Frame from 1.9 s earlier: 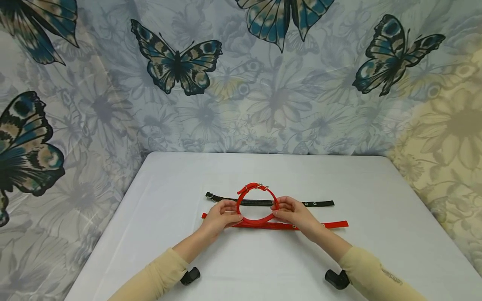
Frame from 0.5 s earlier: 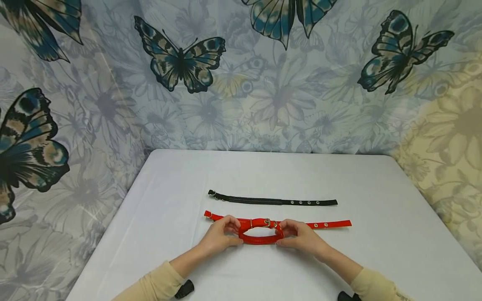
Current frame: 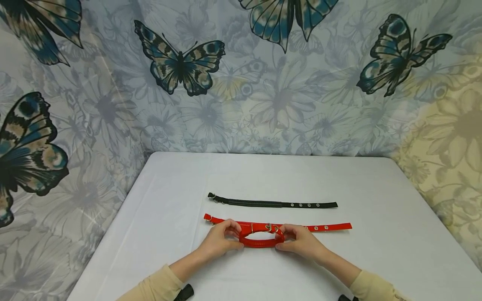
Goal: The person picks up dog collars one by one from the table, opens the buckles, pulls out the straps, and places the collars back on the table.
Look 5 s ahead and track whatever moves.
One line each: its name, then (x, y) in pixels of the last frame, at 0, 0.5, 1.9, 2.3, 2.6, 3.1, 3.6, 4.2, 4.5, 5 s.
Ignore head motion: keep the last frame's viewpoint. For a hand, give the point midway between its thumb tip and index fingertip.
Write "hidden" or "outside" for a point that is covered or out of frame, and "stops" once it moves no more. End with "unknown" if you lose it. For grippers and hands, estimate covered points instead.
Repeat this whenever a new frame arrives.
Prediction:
left hand: (249, 239) (251, 238) (252, 236) (252, 236) (254, 233) (255, 233) (257, 233) (264, 232) stops
right hand: (283, 243) (283, 243) (284, 239) (284, 236) (284, 236) (282, 233) (280, 231) (280, 232) (279, 232) (273, 233)

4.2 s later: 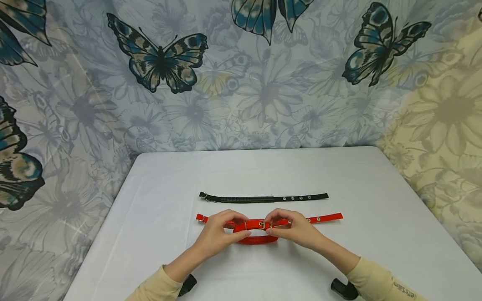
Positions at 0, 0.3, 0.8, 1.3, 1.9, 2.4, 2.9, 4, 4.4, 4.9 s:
red dog collar: (257, 240) (257, 240) (258, 240) (258, 241) (259, 241) (257, 240) (256, 239) (257, 239) (255, 252) (255, 263)
right hand: (272, 228) (271, 227) (265, 229) (265, 231) (265, 229) (264, 226) (260, 227) (265, 214) (267, 207) (266, 210)

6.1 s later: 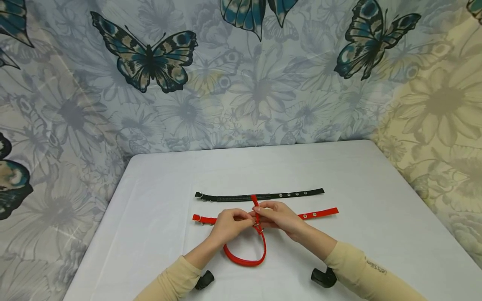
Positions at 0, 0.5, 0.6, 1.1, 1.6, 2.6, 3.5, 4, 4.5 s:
red dog collar: (245, 263) (245, 260) (245, 259) (247, 258) (247, 261) (250, 263) (253, 264) stops
left hand: (260, 223) (254, 217) (252, 216) (249, 214) (245, 223) stops
right hand: (260, 212) (263, 219) (264, 223) stops

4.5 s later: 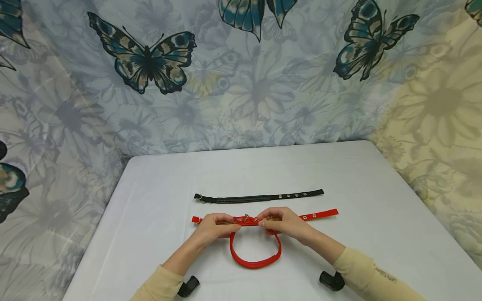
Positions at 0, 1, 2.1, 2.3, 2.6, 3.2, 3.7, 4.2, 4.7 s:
red dog collar: (255, 265) (255, 264) (257, 266) (257, 264) (258, 264) (258, 265) (261, 266) (256, 213) (254, 185)
left hand: (246, 227) (246, 223) (248, 223) (248, 223) (248, 223) (246, 223) (240, 223) (215, 182) (213, 182)
right hand: (265, 224) (261, 220) (260, 219) (259, 218) (262, 217) (264, 218) (280, 215) (315, 172) (315, 175)

